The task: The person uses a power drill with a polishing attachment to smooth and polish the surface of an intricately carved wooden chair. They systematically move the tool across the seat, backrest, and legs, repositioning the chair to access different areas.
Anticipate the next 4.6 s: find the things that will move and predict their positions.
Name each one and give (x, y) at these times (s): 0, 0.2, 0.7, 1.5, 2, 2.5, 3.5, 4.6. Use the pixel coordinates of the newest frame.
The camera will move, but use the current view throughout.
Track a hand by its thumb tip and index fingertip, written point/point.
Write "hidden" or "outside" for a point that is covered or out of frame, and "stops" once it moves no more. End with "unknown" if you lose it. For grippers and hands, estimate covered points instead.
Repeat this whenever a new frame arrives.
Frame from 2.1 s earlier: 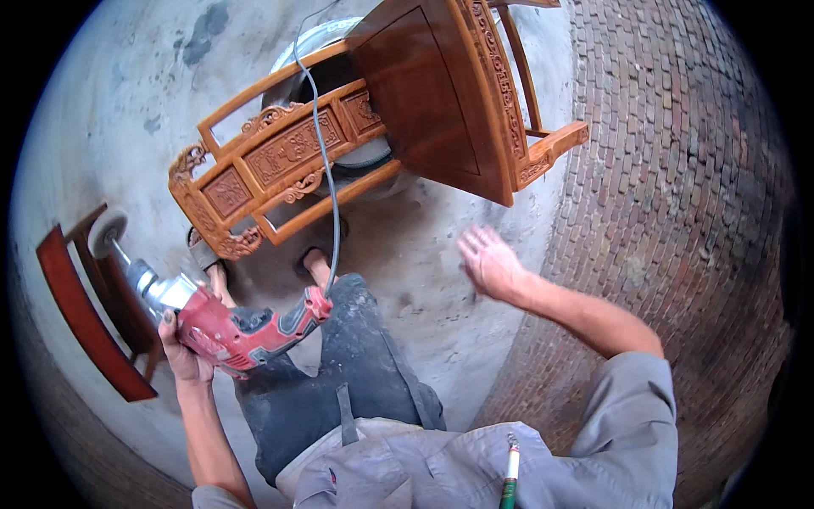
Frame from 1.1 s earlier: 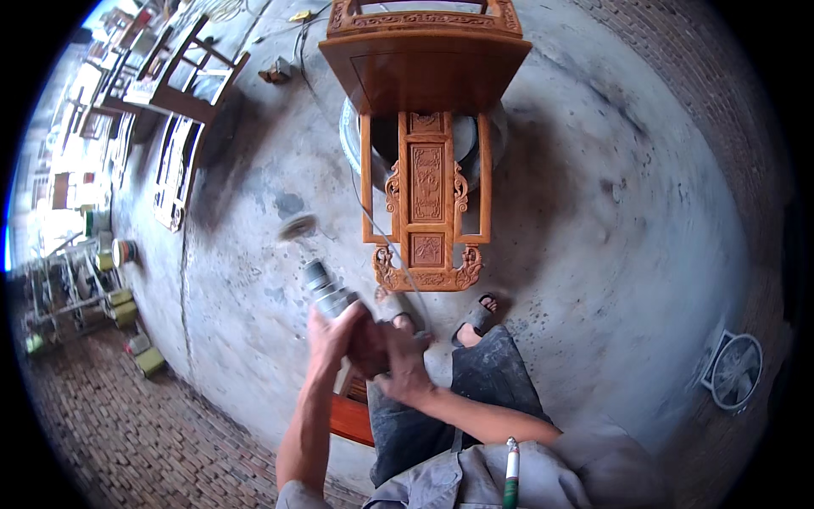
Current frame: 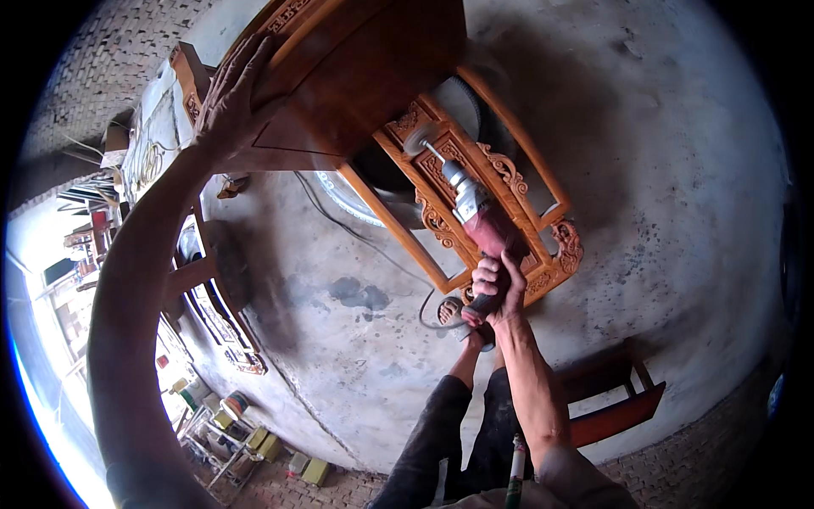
red power drill with polishing wheel: (482, 219) (476, 199) (470, 197) (487, 216) (487, 220) (495, 231) (489, 228) (503, 241)
right hand: (508, 252)/(495, 258) (507, 226)/(490, 235) (495, 222)/(480, 235) (512, 244)/(497, 257) (512, 248)/(496, 262) (521, 253)/(504, 265) (515, 252)/(496, 263) (525, 266)/(506, 277)

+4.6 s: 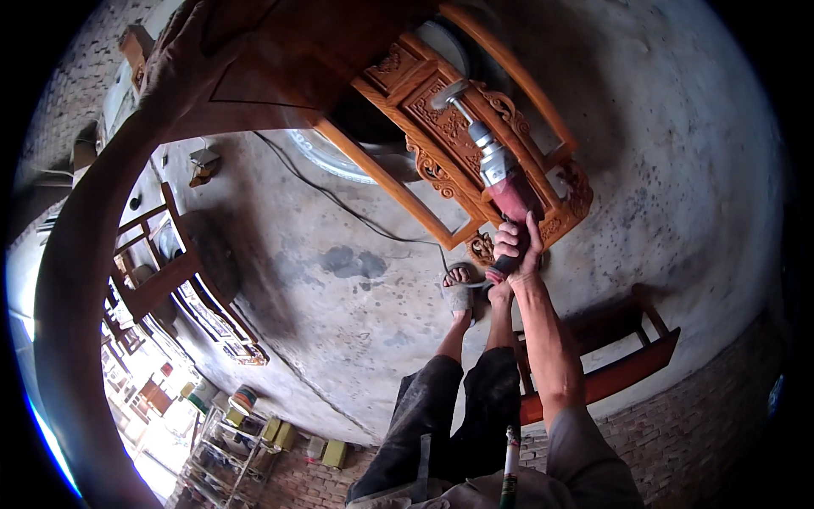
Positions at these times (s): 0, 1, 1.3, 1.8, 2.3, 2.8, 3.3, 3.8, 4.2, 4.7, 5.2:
red power drill with polishing wheel: (506, 187) (503, 205) (509, 204) (508, 217) (515, 219) (523, 225) (526, 235) (534, 241) (533, 255) (534, 172) (551, 177)
left hand: (244, 43)/outside (230, 34)/outside (247, 42)/outside (232, 31)/outside (226, 30)/outside (226, 29)/outside (216, 29)/outside (222, 30)/outside (217, 29)/outside (209, 34)/outside (220, 38)/outside
right hand: (533, 213)/(514, 227) (532, 228)/(516, 244) (536, 231)/(519, 245) (540, 240)/(522, 254) (542, 243)/(525, 254) (544, 251)/(528, 262) (552, 259)/(536, 270) (557, 265)/(542, 278) (557, 276)/(541, 283) (561, 204)/(545, 218) (581, 208)/(563, 213)

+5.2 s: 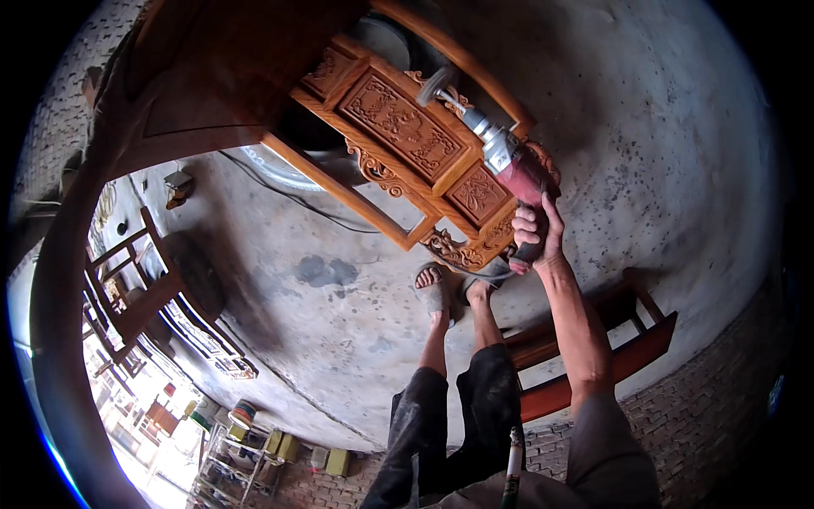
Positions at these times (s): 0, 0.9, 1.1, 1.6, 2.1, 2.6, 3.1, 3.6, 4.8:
red power drill with polishing wheel: (513, 164) (528, 190) (536, 206) (520, 228) (441, 192) (443, 209) (470, 229) (485, 247) (536, 251)
left hand: (162, 68)/(142, 33) (161, 62)/(142, 26) (292, 147)/(252, 92) (516, 220)/(518, 214) (429, 181)/(442, 168) (435, 198)/(442, 182) (458, 223)/(464, 205) (477, 249)/(482, 228) (533, 246)/(531, 229)
right hand: (549, 195)/(529, 202) (559, 224)/(542, 233) (549, 230)/(532, 237) (544, 259)/(527, 264) (482, 218)/(467, 231) (480, 233)/(464, 244) (502, 258)/(486, 278) (518, 277)/(498, 280) (553, 285)/(535, 282)

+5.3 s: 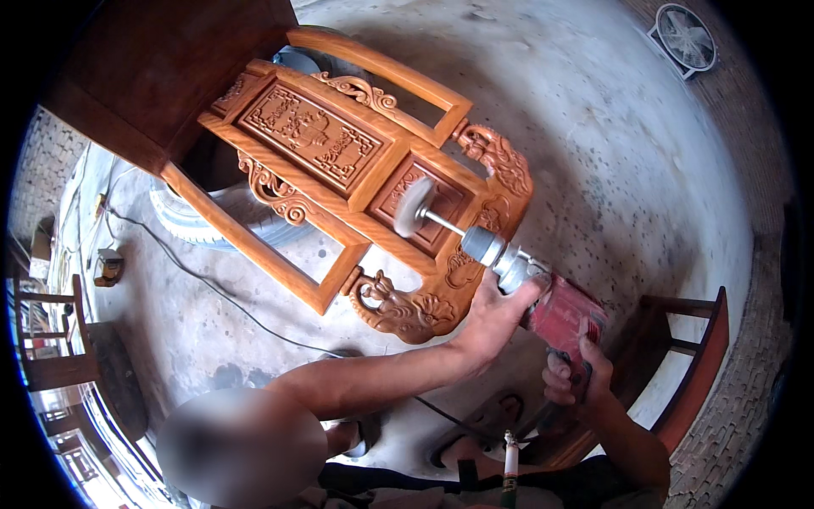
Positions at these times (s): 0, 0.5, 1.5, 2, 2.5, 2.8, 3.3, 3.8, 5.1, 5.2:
red power drill with polishing wheel: (544, 295) (563, 291) (574, 214) (571, 215) (589, 226) (590, 219) (606, 247) (604, 261) (583, 358) (593, 335)
left hand: (541, 277)/(524, 266) (563, 274)/(544, 265) (577, 191)/(558, 192) (568, 190)/(548, 189) (589, 205)/(568, 202) (591, 201)/(571, 197) (606, 228)/(586, 225) (607, 238)/(585, 231) (582, 346)/(560, 328) (591, 321)/(569, 302)
right hand: (588, 335)/(555, 345) (602, 330)/(578, 359) (613, 255)/(593, 258) (611, 246)/(584, 249) (626, 260)/(604, 257) (628, 257)/(603, 255) (636, 286)/(613, 283) (635, 296)/(609, 292) (615, 396)/(579, 414) (622, 373)/(585, 392)

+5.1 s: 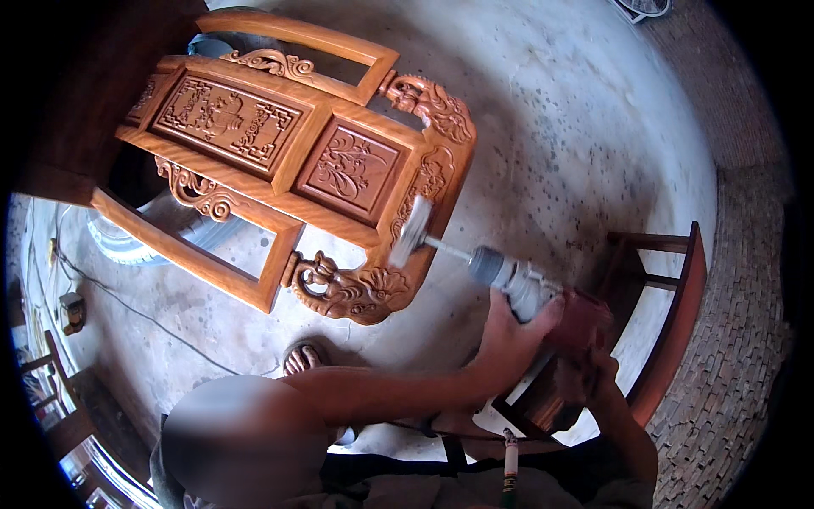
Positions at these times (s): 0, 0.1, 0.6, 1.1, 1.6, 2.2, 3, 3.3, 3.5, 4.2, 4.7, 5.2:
red power drill with polishing wheel: (560, 309) (566, 283) (557, 288) (553, 333) (532, 339) (499, 334) (467, 302) (470, 324) (493, 332) (501, 343) (546, 152) (532, 144)
left hand: (557, 299)/(528, 280) (563, 271)/(535, 251) (550, 276)/(522, 259) (548, 333)/(512, 312) (524, 340)/(485, 326) (478, 335)/(457, 316) (452, 298)/(425, 294) (456, 320)/(433, 310) (469, 331)/(439, 318) (480, 347)/(446, 331) (542, 127)/(523, 135) (530, 117)/(511, 125)
right hand: (600, 344)/(564, 366) (604, 320)/(567, 343) (594, 324)/(555, 338) (592, 370)/(560, 395) (573, 372)/(542, 398) (553, 366)/(519, 385) (529, 326)/(503, 360) (529, 350)/(508, 380) (542, 359)/(522, 386) (548, 370)/(517, 391) (593, 194)/(573, 200) (576, 176)/(557, 188)

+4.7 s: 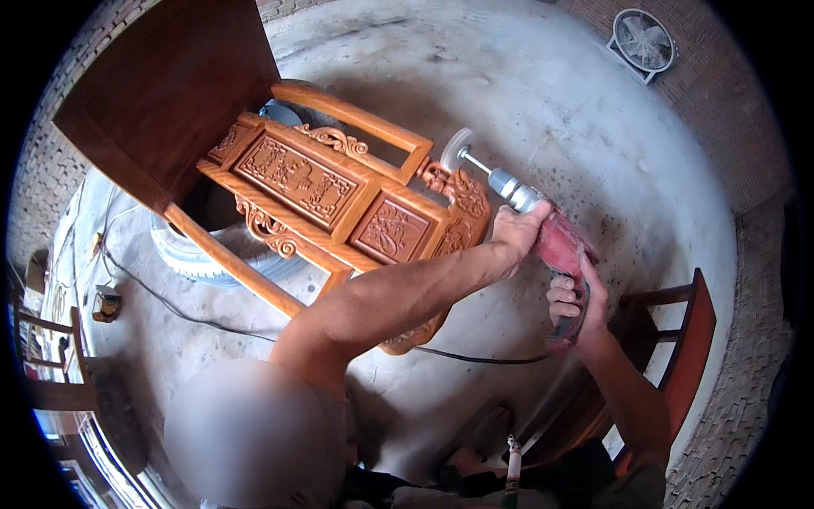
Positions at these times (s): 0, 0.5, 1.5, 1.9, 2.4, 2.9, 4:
red power drill with polishing wheel: (547, 224) (537, 218) (539, 232) (462, 236) (459, 255) (440, 255) (453, 289)
left hand: (544, 203)/(531, 212) (535, 196)/(523, 204) (554, 186)/(556, 224) (461, 203)/(479, 236) (459, 226)/(476, 260) (437, 225)/(455, 256) (454, 258)/(474, 293)
right hand: (584, 255)/(567, 261) (572, 242)/(556, 253) (521, 331)/(574, 259) (475, 330)/(479, 248) (446, 359)/(464, 273) (443, 356)/(446, 274) (448, 408)/(462, 318)

